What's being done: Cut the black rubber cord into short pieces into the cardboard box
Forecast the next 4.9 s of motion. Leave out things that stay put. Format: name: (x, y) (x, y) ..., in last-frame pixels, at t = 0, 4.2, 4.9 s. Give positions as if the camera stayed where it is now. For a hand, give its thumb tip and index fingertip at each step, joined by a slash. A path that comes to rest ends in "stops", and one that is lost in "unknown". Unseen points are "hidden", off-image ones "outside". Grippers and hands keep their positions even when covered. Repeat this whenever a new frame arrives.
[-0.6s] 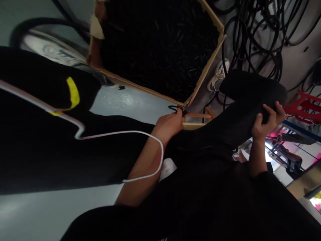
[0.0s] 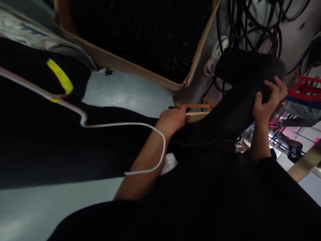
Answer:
black-handled scissors: (178, 108) hidden (185, 73)
long black rubber cord: (187, 110) hidden (161, 97)
right hand: (260, 89)/(263, 82) (236, 87)/(235, 84) (185, 86)/(186, 75)

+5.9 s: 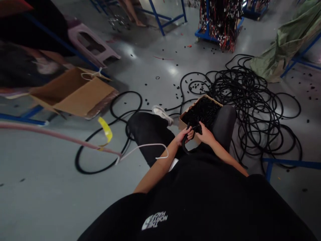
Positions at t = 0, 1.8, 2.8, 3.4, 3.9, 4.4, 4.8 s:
black-handled scissors: (198, 128) hidden (187, 139) (179, 148) (184, 142) (188, 146) (190, 145)
long black rubber cord: (185, 137) (196, 131) (194, 128) (191, 128) (188, 132) (201, 133) (199, 131)
white power bank: (174, 164) (174, 164) (174, 164) (175, 154) (171, 157) (177, 156) (177, 155)
left hand: (195, 127)/(189, 129) (203, 126)/(200, 126) (197, 122)/(193, 125) (189, 119)/(185, 122) (192, 126)/(188, 126) (207, 129)/(203, 129) (203, 127)/(201, 126)

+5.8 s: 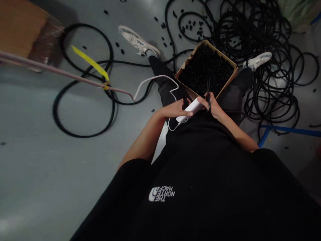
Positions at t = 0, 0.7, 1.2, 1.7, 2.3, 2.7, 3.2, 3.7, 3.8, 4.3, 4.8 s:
black-handled scissors: (209, 98) (211, 98) (204, 103) (215, 100) (210, 94) (214, 97) (216, 95) (217, 100) (216, 100) (207, 101) (207, 101)
long black rubber cord: (187, 102) (187, 99) (187, 99) (187, 99) (197, 86) (195, 84) (190, 80) (192, 86) (192, 86) (181, 94) (174, 95)
white power bank: (190, 110) (189, 107) (178, 116) (171, 98) (169, 102) (169, 102) (169, 102) (169, 102) (169, 102) (163, 105) (157, 108)
left hand: (193, 114)/(189, 106) (192, 107)/(190, 101) (179, 124)/(180, 108) (179, 103)/(170, 95) (201, 88)/(199, 90) (197, 78)/(198, 83) (195, 76)/(193, 79) (197, 79)/(194, 85) (196, 81)/(193, 86) (182, 92)/(181, 96) (175, 94)/(174, 96)
right hand: (194, 94)/(203, 95) (198, 97)/(205, 95) (204, 110)/(203, 102) (209, 107)/(211, 99) (204, 102)/(207, 94) (205, 102)/(210, 97) (206, 96)/(210, 93) (208, 98)/(212, 98) (206, 100)/(210, 99) (198, 105)/(203, 101) (198, 104)/(202, 100)

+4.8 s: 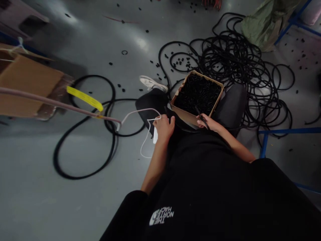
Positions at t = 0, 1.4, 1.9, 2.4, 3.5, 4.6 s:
black-handled scissors: (202, 118) (204, 109) (203, 111) (203, 113) (202, 113) (193, 109)
long black rubber cord: (171, 119) (192, 107) (192, 112) (192, 116) (191, 112) (187, 110)
left hand: (172, 117)/(171, 119) (197, 104)/(192, 103) unknown
right hand: (194, 122)/(197, 118) (194, 109)/(198, 108) unknown

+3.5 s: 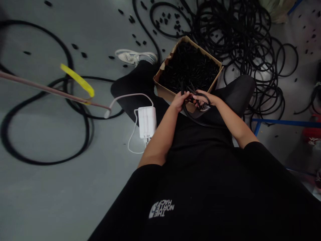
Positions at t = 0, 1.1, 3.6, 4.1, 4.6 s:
black-handled scissors: (197, 98) (187, 93) (189, 98) (187, 98) (193, 97)
left hand: (193, 90)/(186, 93) (188, 83)/(179, 91) (187, 92)/(181, 99) (185, 89)/(179, 98) (187, 91)/(185, 99)
right hand: (186, 97)/(193, 96) (213, 87)/(202, 74) unknown

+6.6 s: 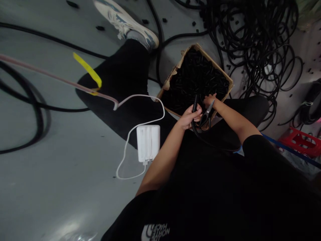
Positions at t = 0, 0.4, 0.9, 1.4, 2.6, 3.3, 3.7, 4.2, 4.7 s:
black-handled scissors: (207, 114) (208, 114) (207, 117) (204, 116) (195, 137) (220, 122) (249, 125) (243, 132) (217, 115)
long black rubber cord: (195, 110) (194, 109) (195, 111) (193, 111) (179, 138) (183, 143) (181, 129) (179, 113) (188, 100)
left hand: (203, 110)/(195, 110) (202, 109)/(196, 110) (204, 112)/(195, 111) (205, 111)/(193, 111) (194, 141)/(181, 139) (194, 145)/(185, 141) unknown
right hand: (203, 105)/(201, 104) (195, 100)/(192, 98) unknown

